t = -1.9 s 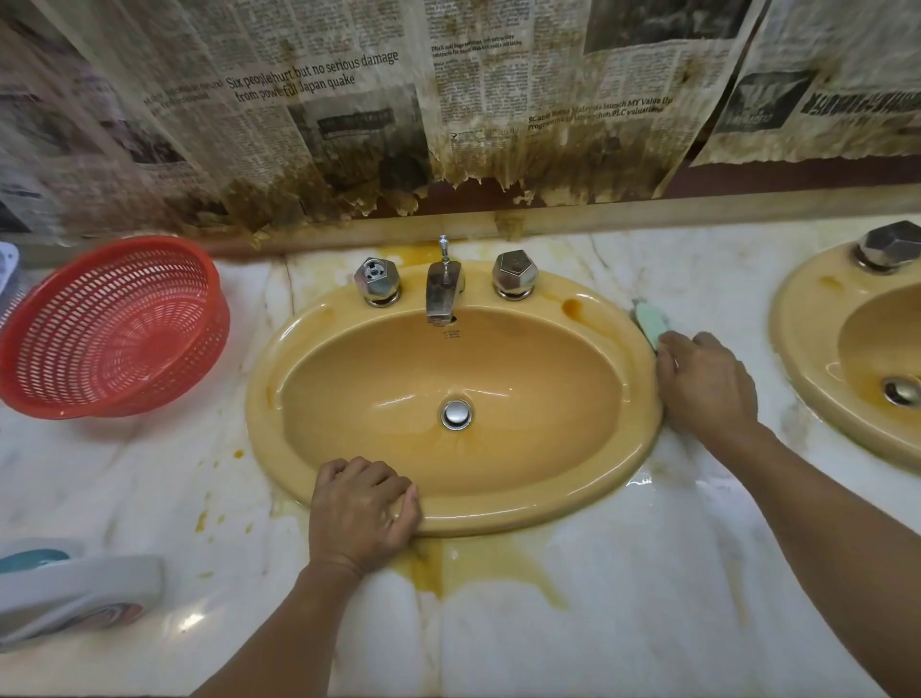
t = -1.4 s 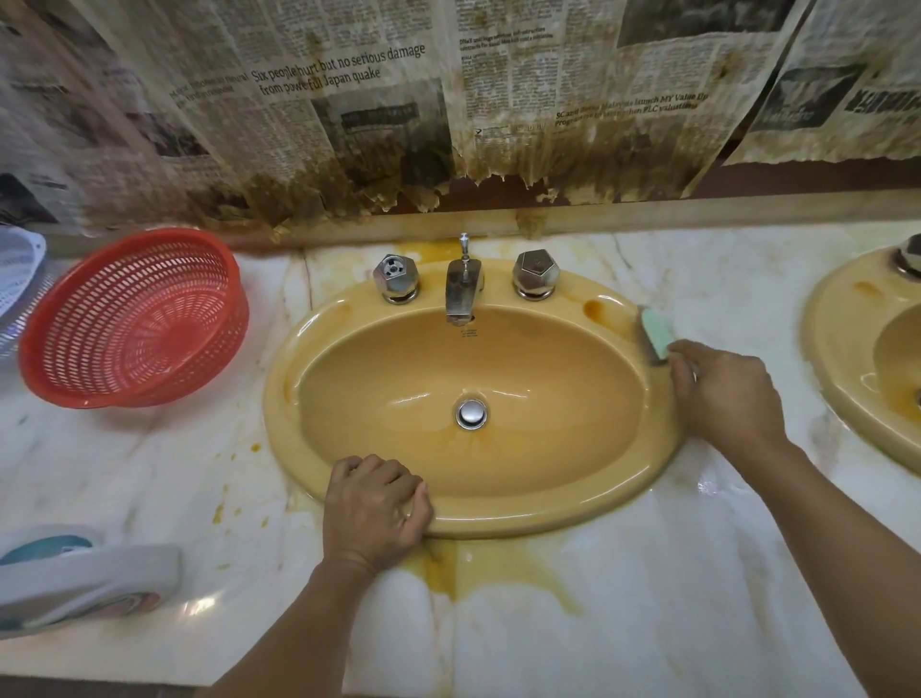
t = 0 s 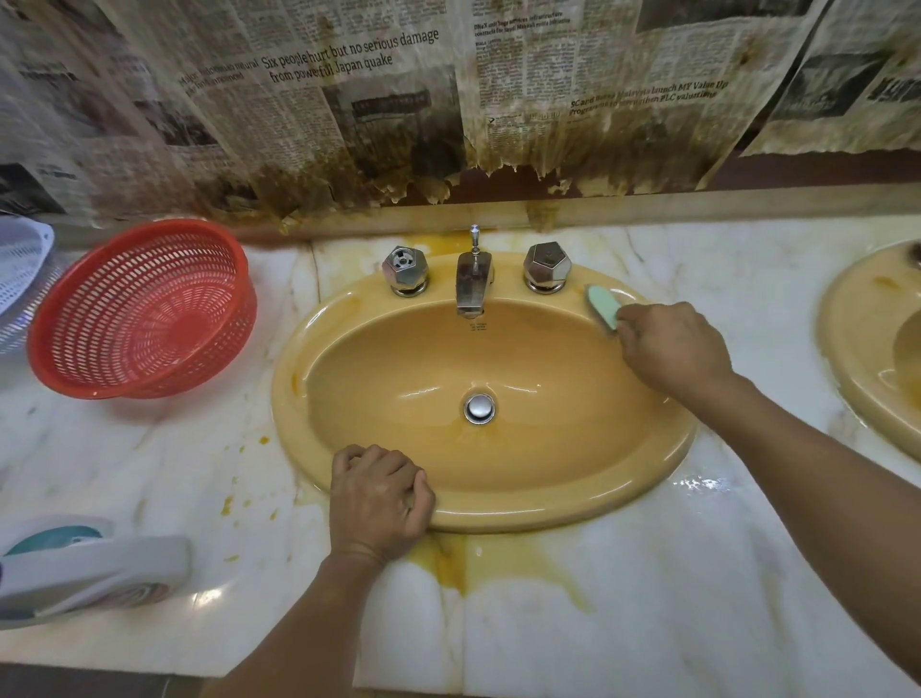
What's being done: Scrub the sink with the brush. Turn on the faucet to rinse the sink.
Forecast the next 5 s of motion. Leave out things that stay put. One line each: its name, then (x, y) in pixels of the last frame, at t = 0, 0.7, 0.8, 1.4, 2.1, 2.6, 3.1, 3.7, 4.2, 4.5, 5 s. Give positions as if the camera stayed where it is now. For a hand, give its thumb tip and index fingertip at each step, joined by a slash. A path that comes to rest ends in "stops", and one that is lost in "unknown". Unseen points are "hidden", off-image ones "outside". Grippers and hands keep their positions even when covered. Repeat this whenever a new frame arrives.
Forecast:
pale green scrub brush: (614, 315) (602, 299) (611, 289) (581, 312) (566, 251) (618, 315) (650, 337) (668, 367) (564, 486) (373, 492) (234, 479)
left hand: (412, 467)/(410, 487) (408, 465)/(408, 486) (407, 466)/(408, 486) (407, 466)/(408, 485) (408, 467)/(407, 485) (405, 466)/(406, 486) (407, 466)/(408, 485) (406, 466)/(408, 486) (409, 474)/(424, 464) (233, 546)/(240, 519) (220, 595)/(215, 547)
right hand: (631, 326)/(621, 327) (619, 303)/(610, 302) (627, 298)/(618, 297) (594, 312)/(581, 301) (573, 254)/(564, 252) (633, 317)/(620, 311) (666, 347)/(653, 334) (681, 387)/(669, 370) (561, 532)/(564, 470) (377, 539)/(360, 470) (259, 523)/(234, 495)

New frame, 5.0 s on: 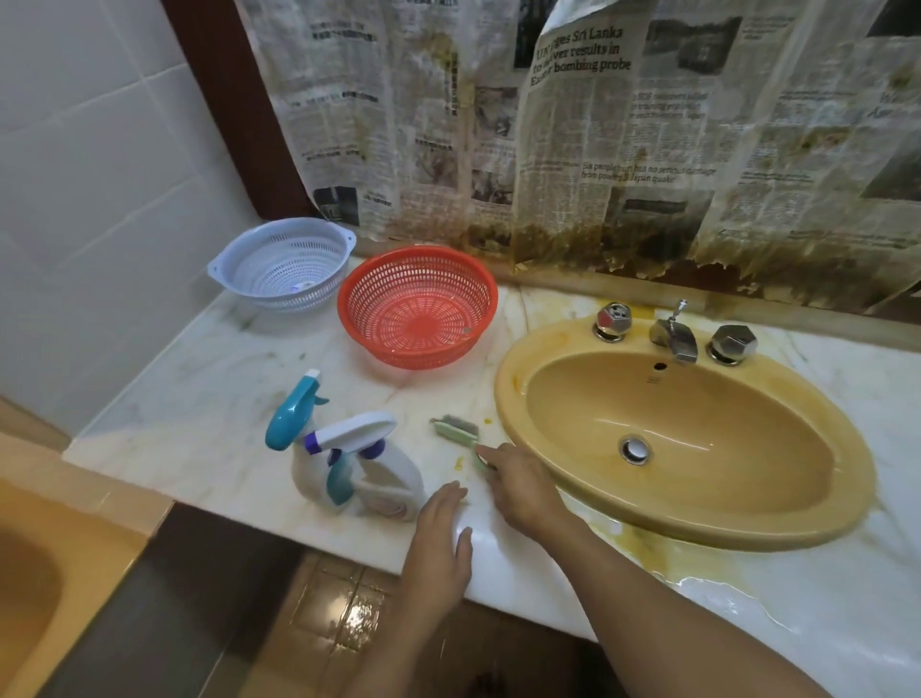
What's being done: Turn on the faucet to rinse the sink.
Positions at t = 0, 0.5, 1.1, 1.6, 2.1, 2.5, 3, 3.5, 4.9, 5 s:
left hand: (465, 528)/(464, 489) (471, 501)/(483, 478) (589, 444)/(565, 458) (589, 445)/(564, 457) (589, 445)/(568, 459) (587, 446)/(570, 459) (585, 445)/(565, 456) (587, 445)/(570, 459) (580, 441)/(568, 457) (580, 440)/(569, 456)
right hand: (502, 480)/(477, 454) (578, 434)/(564, 412) (770, 382)/(772, 369) (725, 342)/(739, 339) (747, 337)/(724, 333) (764, 346)/(715, 330) (732, 358)/(711, 326) (727, 338)/(720, 341) (727, 493)/(707, 493) (729, 493)/(707, 495)

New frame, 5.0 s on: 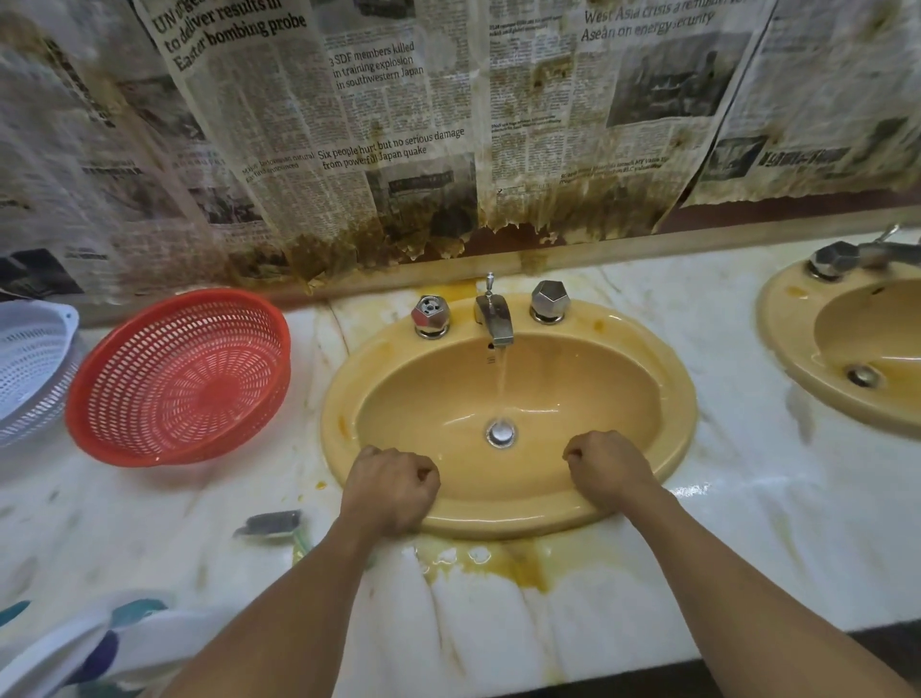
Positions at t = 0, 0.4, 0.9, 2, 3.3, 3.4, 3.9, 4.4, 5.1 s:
left hand: (425, 468)/(425, 483) (436, 470)/(435, 478) (482, 471)/(483, 431) (485, 470)/(491, 433) (436, 404)/(466, 378) (431, 402)/(461, 374) (412, 440)/(437, 412) (417, 439)/(431, 402) (418, 481)/(421, 477)
right hand: (581, 461)/(565, 467) (537, 426)/(529, 441) (508, 377)/(496, 382) (523, 365)/(504, 397) (523, 384)/(497, 396) (527, 386)/(500, 396) (517, 370)/(494, 381) (516, 373)/(492, 378) (521, 385)/(499, 391)

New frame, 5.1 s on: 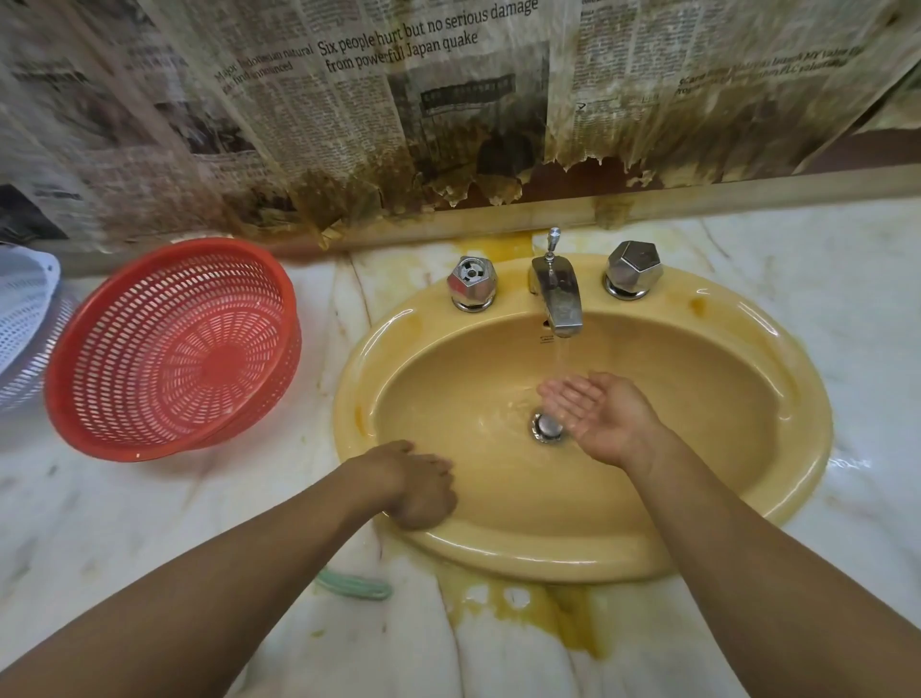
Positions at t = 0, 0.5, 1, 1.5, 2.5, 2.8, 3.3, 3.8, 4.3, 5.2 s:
left hand: (446, 489)/(451, 477) (434, 461)/(447, 422) (453, 485)/(451, 461) (465, 496)/(463, 482) (429, 493)/(415, 504) (421, 497)/(426, 488) (472, 492)/(471, 493) (439, 483)/(438, 487) (460, 479)/(449, 494) (574, 520)/(568, 522)
right hand: (583, 377)/(553, 380) (484, 371)/(459, 389) (572, 362)/(543, 364) (565, 348)/(538, 348) (451, 371)/(426, 395) (578, 362)/(547, 370) (524, 426)/(515, 462) (639, 357)/(602, 373) (578, 357)/(549, 372) (698, 425)/(673, 443)

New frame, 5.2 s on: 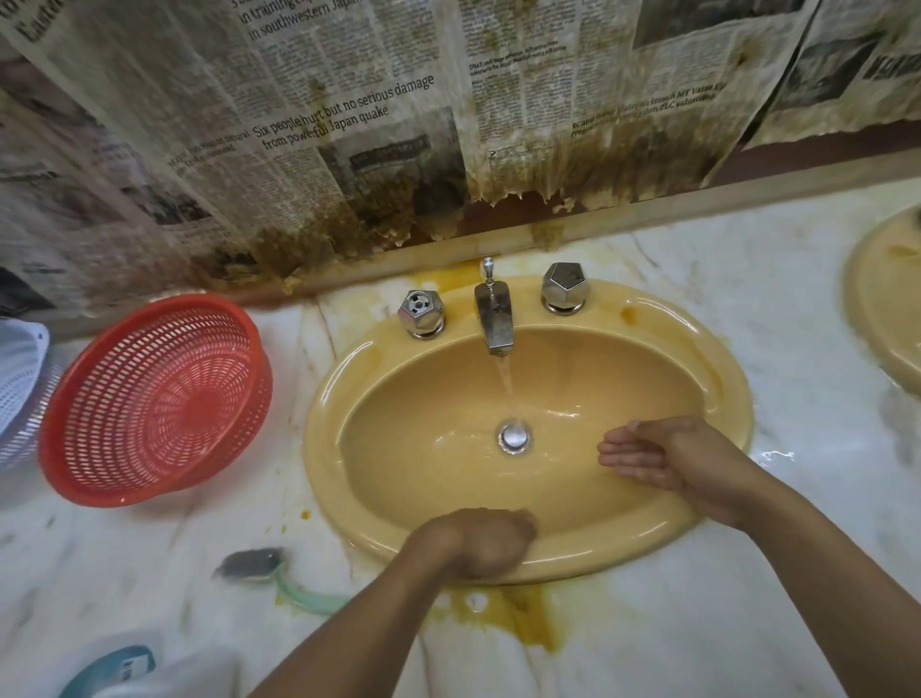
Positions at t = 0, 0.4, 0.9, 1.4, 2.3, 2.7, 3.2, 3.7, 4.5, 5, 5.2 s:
left hand: (525, 523)/(526, 526) (421, 506)/(427, 506) (505, 516)/(507, 492) (488, 539)/(507, 530) (523, 519)/(527, 522) (510, 421)/(515, 424) (515, 367)/(539, 372) (511, 410)/(540, 428) (474, 445)/(474, 451) (508, 369)/(537, 374) (522, 371)/(548, 374)
right hand: (627, 425)/(609, 444) (518, 361)/(501, 373) (543, 415)/(541, 426) (501, 445)/(499, 479) (530, 436)/(527, 478) (627, 480)/(642, 512) (627, 481)/(640, 500) (512, 517)/(527, 510) (625, 477)/(627, 472) (616, 484)/(634, 494) (608, 495)/(632, 516)

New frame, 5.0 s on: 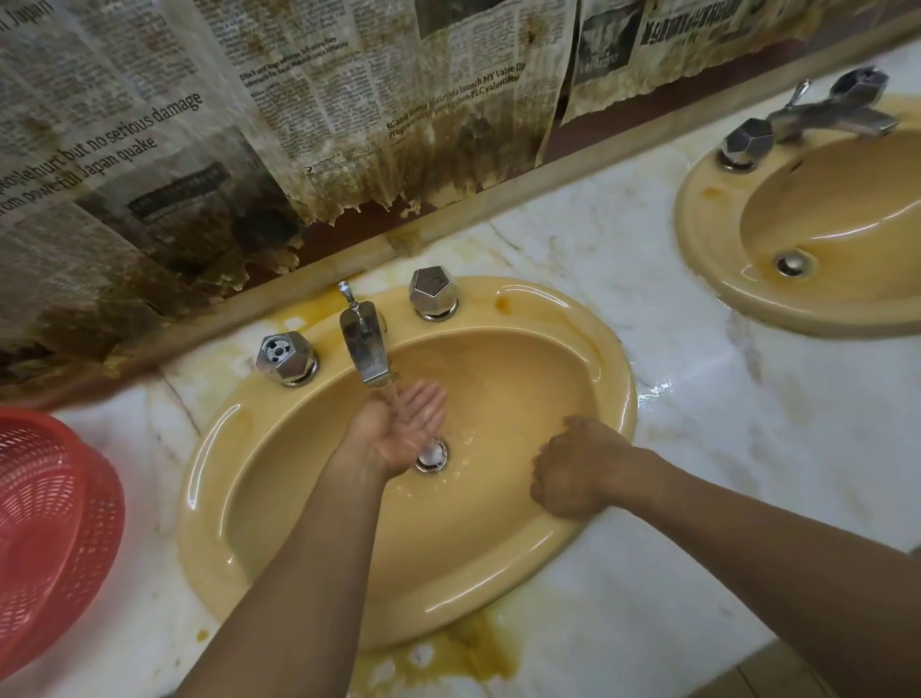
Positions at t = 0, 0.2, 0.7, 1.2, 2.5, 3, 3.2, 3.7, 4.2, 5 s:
left hand: (400, 392)/(430, 387) (413, 390)/(440, 385) (481, 379)/(517, 387) (365, 431)/(398, 424) (485, 377)/(520, 381) (382, 415)/(405, 400) (388, 409)/(410, 395) (419, 381)/(439, 363) (380, 373)/(426, 358) (350, 407)/(343, 345)
right hand: (531, 477)/(552, 477) (525, 492)/(553, 502) (531, 424)/(527, 399) (514, 498)/(530, 487) (533, 412)/(517, 386) (544, 445)/(520, 415) (546, 474)/(549, 471) (532, 479)/(546, 482) (525, 433)/(497, 400) (414, 380)/(383, 396)

